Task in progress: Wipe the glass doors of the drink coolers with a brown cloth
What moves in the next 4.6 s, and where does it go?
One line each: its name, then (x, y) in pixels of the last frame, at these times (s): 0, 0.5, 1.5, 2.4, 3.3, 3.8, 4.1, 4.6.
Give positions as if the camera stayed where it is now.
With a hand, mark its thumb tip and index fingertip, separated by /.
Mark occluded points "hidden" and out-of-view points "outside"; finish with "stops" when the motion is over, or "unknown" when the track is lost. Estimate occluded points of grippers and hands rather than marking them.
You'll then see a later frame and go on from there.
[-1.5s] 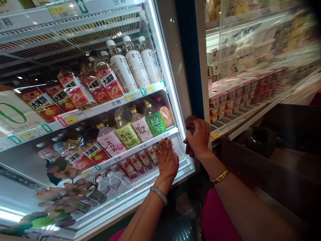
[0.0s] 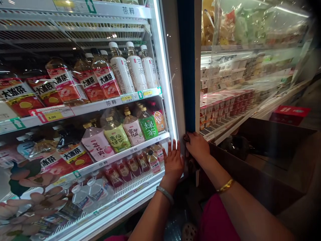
brown cloth: (186, 141) (191, 135) (184, 146) (177, 142) (168, 132) (155, 137) (138, 148) (134, 141)
left hand: (180, 156)/(179, 142) (180, 157)/(179, 142) (181, 158)/(179, 143) (178, 162)/(171, 149) (163, 142)/(161, 131) (144, 157)/(139, 144) (137, 160)/(128, 146) (132, 165)/(127, 150)
right hand: (190, 141)/(187, 132) (194, 137)/(193, 128) (184, 147)/(183, 141) (178, 143)/(175, 135) (170, 139)/(165, 136) (155, 146)/(151, 144) (141, 158)/(135, 155) (135, 152)/(130, 148)

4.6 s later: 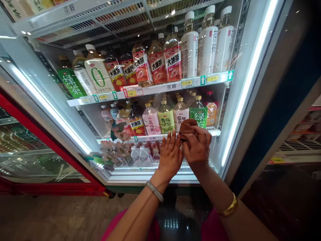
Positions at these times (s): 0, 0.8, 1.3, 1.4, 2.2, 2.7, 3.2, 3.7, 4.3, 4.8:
brown cloth: (188, 128) (174, 136) (175, 140) (178, 140) (189, 138) (193, 137) (184, 145) (170, 153) (151, 162) (156, 167)
left hand: (179, 149)/(179, 135) (168, 151)/(166, 138) (172, 151)/(170, 139) (172, 151)/(170, 139) (185, 157)/(186, 143) (179, 154)/(177, 140) (176, 160)/(174, 146) (166, 161)/(162, 149) (153, 169)/(153, 158) (160, 172)/(156, 159)
right hand: (187, 140)/(183, 134) (177, 147)/(170, 141) (179, 151)/(171, 147) (183, 150)/(176, 145) (194, 148)/(187, 140) (197, 149)/(190, 142) (185, 155)/(181, 149) (172, 161)/(169, 157) (153, 169)/(152, 167) (161, 172)/(159, 170)

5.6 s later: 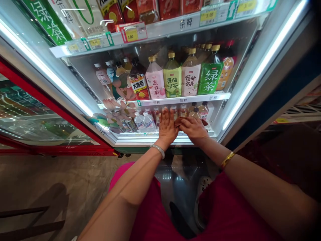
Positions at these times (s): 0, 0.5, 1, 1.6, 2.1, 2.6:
brown cloth: (179, 123) (188, 124) (196, 119) (208, 115) (207, 111) (259, 74)
left hand: (177, 125)/(172, 109) (177, 125)/(174, 109) (188, 130)/(191, 116) (191, 127)/(193, 111) (191, 128)/(197, 113) (190, 129)/(199, 114)
right hand: (183, 127)/(180, 126) (192, 127)/(188, 128) (200, 121)/(196, 120) (217, 112)/(211, 106) (202, 119)/(201, 113) (244, 89)/(246, 79)

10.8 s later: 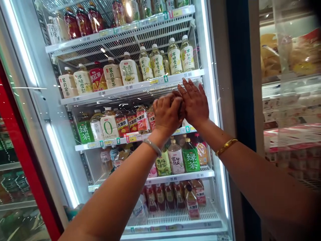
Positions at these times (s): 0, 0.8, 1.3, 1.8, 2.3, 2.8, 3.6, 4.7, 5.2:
brown cloth: (179, 104) (174, 116) (170, 135) (165, 122) (166, 123) (158, 115) (152, 136) (143, 127) (151, 141)
left hand: (182, 106)/(181, 101) (176, 120)/(178, 115) (174, 137)/(175, 133) (165, 124)/(166, 120) (167, 122)/(166, 118) (163, 116)/(160, 111) (153, 140)/(155, 137) (145, 128)/(145, 124) (152, 146)/(155, 144)
right hand: (181, 98)/(177, 86) (182, 99)/(177, 86) (175, 101)/(168, 86) (169, 108)/(168, 91) (169, 109)/(167, 92) (164, 116)/(157, 102) (161, 121)/(160, 104) stops

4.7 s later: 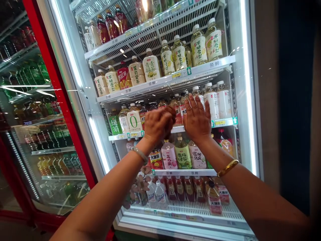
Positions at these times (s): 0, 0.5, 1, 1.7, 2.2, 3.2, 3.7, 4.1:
brown cloth: (169, 119) (176, 133) (177, 134) (160, 111) (157, 116) (161, 121) (141, 117) (138, 115)
left hand: (170, 120)/(170, 117) (177, 138)/(181, 136) (178, 142)/(181, 138) (161, 113)/(161, 108) (159, 119)/(159, 114) (164, 126)/(165, 121) (144, 122)/(142, 116) (139, 119)/(139, 114)
right hand: (185, 115)/(185, 97) (185, 115)/(184, 98) (185, 115)/(184, 99) (184, 116)/(183, 100) (184, 116)/(183, 100) (170, 114)/(169, 100) (155, 117)/(150, 103) (155, 116)/(154, 99)

